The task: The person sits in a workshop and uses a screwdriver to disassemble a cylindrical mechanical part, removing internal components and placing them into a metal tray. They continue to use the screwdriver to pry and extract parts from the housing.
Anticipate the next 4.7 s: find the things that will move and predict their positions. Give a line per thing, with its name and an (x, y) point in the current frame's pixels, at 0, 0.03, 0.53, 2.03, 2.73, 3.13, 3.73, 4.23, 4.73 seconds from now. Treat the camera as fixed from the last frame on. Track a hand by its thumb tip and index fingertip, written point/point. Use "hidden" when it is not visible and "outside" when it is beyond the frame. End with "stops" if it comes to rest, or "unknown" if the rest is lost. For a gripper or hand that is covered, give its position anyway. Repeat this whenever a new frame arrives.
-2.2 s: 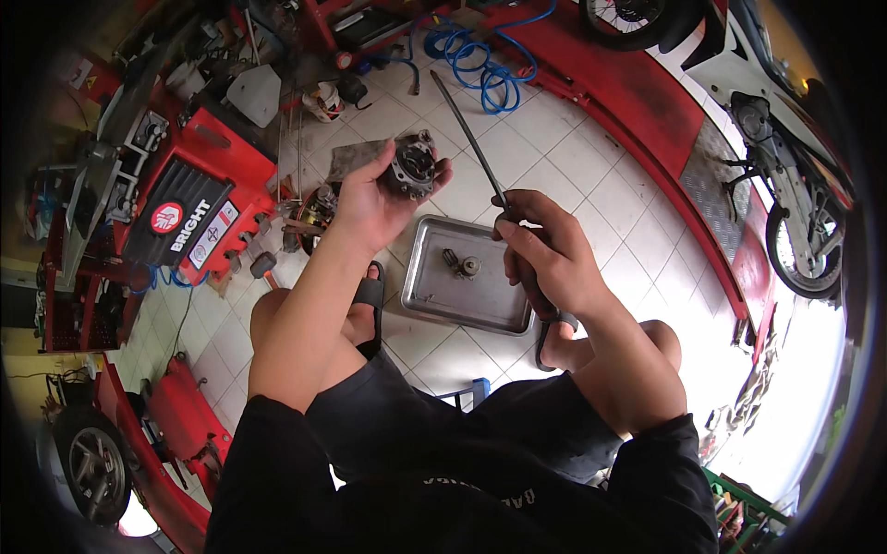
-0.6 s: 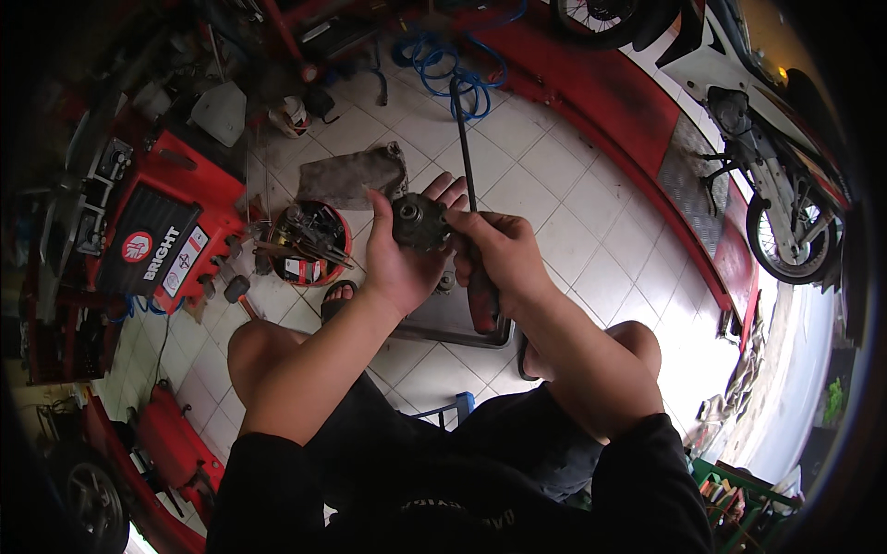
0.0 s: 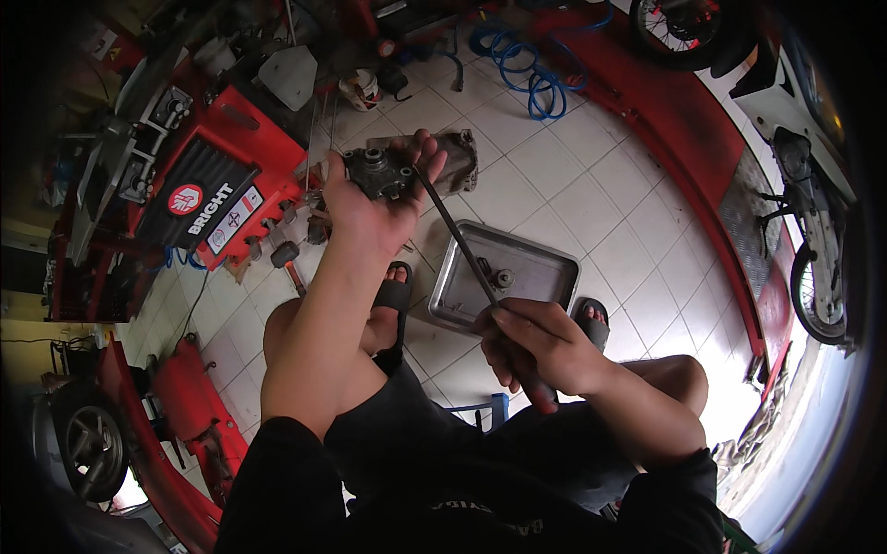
round grey metal motor housing: (377, 172) (377, 173) (373, 174) (382, 176) (420, 183) (436, 199) (460, 223) (470, 228) (464, 242)
long red-handled screwdriver: (486, 287) (485, 290) (484, 299) (494, 280) (476, 338) (503, 336) (504, 351) (486, 361) (478, 366)
left hand: (329, 158)/(396, 147) (326, 159)/(393, 147) (326, 161)/(387, 146) (325, 151)/(395, 156) (374, 138)/(444, 167) (391, 150)/(459, 185) (413, 161)/(486, 208) (430, 167)/(499, 214) (419, 175)/(490, 230)
right hand: (504, 312)/(481, 333) (503, 314)/(479, 335) (502, 323)/(481, 343) (514, 310)/(507, 312) (476, 358)/(464, 352) (474, 336)/(466, 336) (488, 351)/(481, 349) (472, 379)/(475, 366) (470, 384)/(468, 373)

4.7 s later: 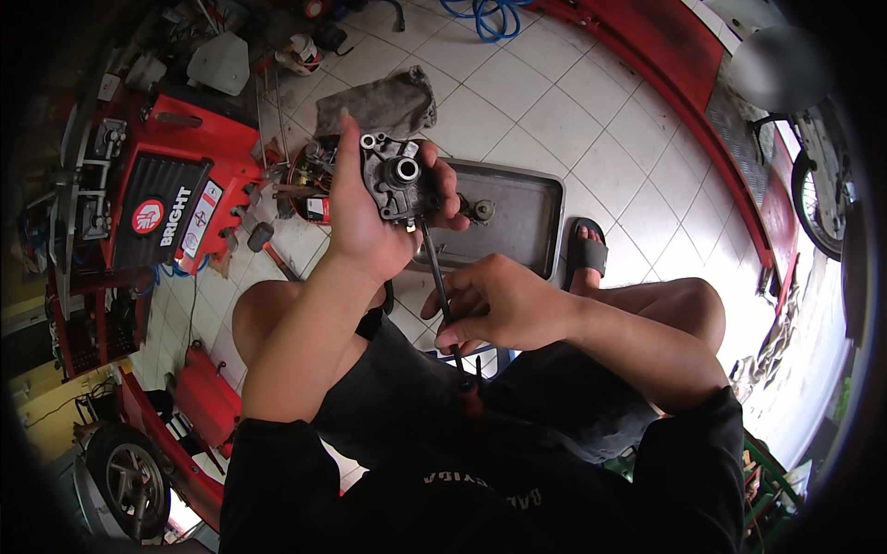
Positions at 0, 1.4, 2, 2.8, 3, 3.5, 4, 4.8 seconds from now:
round grey metal motor housing: (398, 179) (328, 154) (284, 156) (260, 166) (253, 169) (268, 175) (301, 141) (286, 150)
long red-handled screwdriver: (448, 316) hidden (567, 232) (478, 307) (471, 306) (472, 248) (515, 170) (435, 267)
left hand: (333, 118)/(424, 158) (295, 122)/(356, 126) (259, 131)/(302, 124) (214, 146)/(240, 145) (214, 142)/(240, 142) (232, 121)/(269, 121) (246, 124)/(300, 113) (241, 129)/(294, 112)
right hand: (440, 339)/(441, 325) (482, 331)/(475, 318) (523, 237)/(528, 257) (486, 320)/(490, 316) (480, 317)/(483, 314) (454, 258)/(465, 259) (513, 181)/(495, 197) (464, 295)/(476, 309)

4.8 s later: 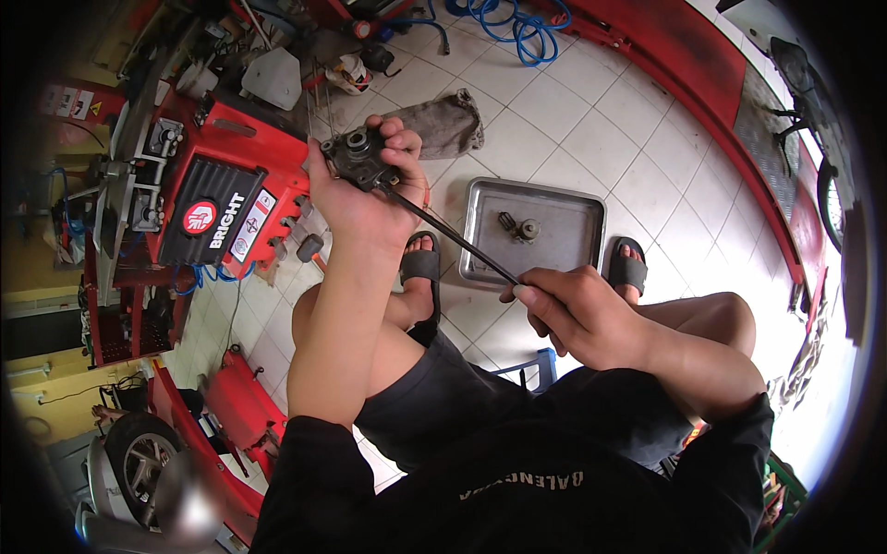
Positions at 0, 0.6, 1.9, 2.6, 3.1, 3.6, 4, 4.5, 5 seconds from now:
round grey metal motor housing: (359, 158) (349, 161) (448, 184) (467, 207) (462, 211) (454, 209) (451, 206) (447, 202) (445, 195)
long red-handled screwdriver: (496, 269) (490, 269) (495, 342) (494, 364) (491, 364) (489, 362) (493, 360) (495, 358) (503, 360)
left hand: (315, 136)/(370, 123) (303, 143)/(359, 131) (398, 132)/(473, 162) (419, 151)/(494, 185) (412, 152)/(487, 185) (417, 157)/(484, 187) (415, 155)/(481, 182) (412, 153)/(476, 180) (409, 150)/(474, 172)
right hand: (523, 294)/(531, 309) (516, 292)/(519, 303) (492, 365)/(494, 370) (490, 384)/(494, 368) (489, 375)/(486, 365) (481, 377)/(477, 357) (480, 369)/(486, 365) (487, 356)/(466, 359) (493, 356)/(473, 356)

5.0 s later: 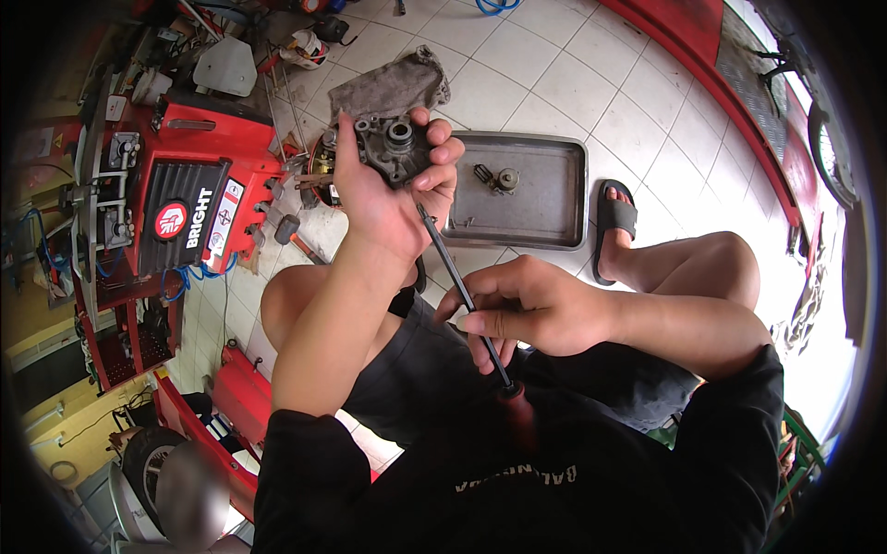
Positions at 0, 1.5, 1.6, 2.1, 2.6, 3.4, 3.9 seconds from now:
round grey metal motor housing: (394, 150) (325, 120) (311, 129) (302, 138) hidden hidden hidden
long red-handled screwdriver: (480, 324) (598, 241) (593, 250) (592, 263) (592, 262) (587, 264) (537, 245)
left hand: (349, 110)/(420, 120) (298, 99)/(350, 86) (289, 100)/(338, 88) (261, 100)/(290, 92) unknown
right hand: (466, 321)/(447, 322) (581, 254)/(586, 256) (587, 268)/(591, 269) (592, 283)/(595, 280) (588, 278)/(594, 277) (590, 279)/(593, 278) (511, 241)/(520, 245)

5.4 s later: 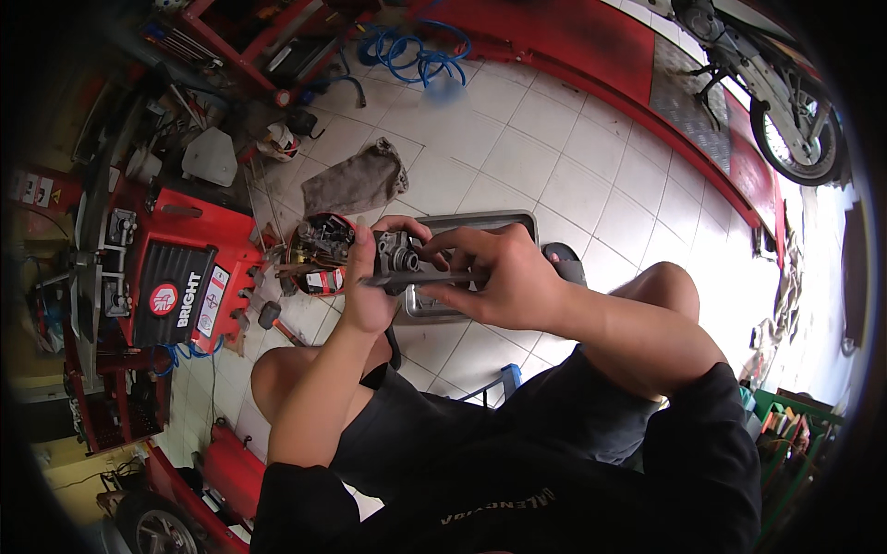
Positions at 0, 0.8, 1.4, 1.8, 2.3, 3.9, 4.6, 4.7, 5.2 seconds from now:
round grey metal motor housing: (396, 259) (440, 257) (449, 243) (454, 278) (429, 240) (460, 228) (440, 221) (444, 224) (453, 218)
long red-handled screwdriver: (464, 277) (475, 305) (546, 203) (542, 218) (506, 181) (544, 195) (524, 198) stops
left hand: (350, 220)/(417, 224) (424, 256)/(454, 212) (461, 285)/(428, 211) (463, 303)/(414, 244) (437, 280)/(398, 219) (468, 256)/(451, 230) (450, 245)/(435, 226) (448, 247)/(434, 227) (432, 229)/(438, 225)
right hand: (441, 294)/(438, 253) (463, 281)/(455, 243) (473, 256)/(464, 228) (483, 279)/(459, 247) (461, 261)/(451, 229) (481, 247)/(489, 240) (461, 243)/(477, 241) (459, 247)/(474, 244) (457, 238)/(474, 237)

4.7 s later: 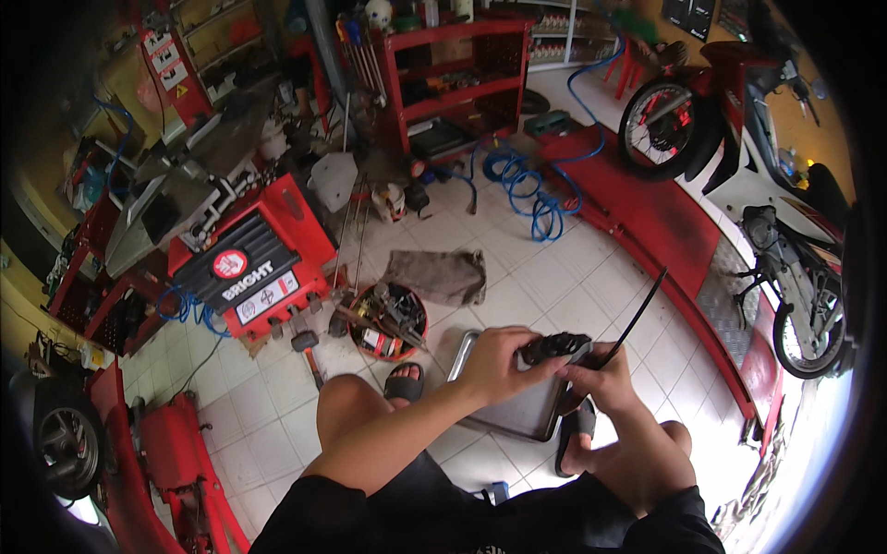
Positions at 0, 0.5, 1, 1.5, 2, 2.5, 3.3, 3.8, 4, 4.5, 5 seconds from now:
long red-handled screwdriver: (614, 349) (615, 346) (598, 340) (593, 344) (604, 341) (605, 344) (609, 341) (613, 341) stops
left hand: (559, 364)/(546, 347) (550, 348)/(542, 346) (547, 344)/(543, 338) (545, 344)/(538, 342) (553, 346)/(548, 342) (556, 347)/(549, 344) stops

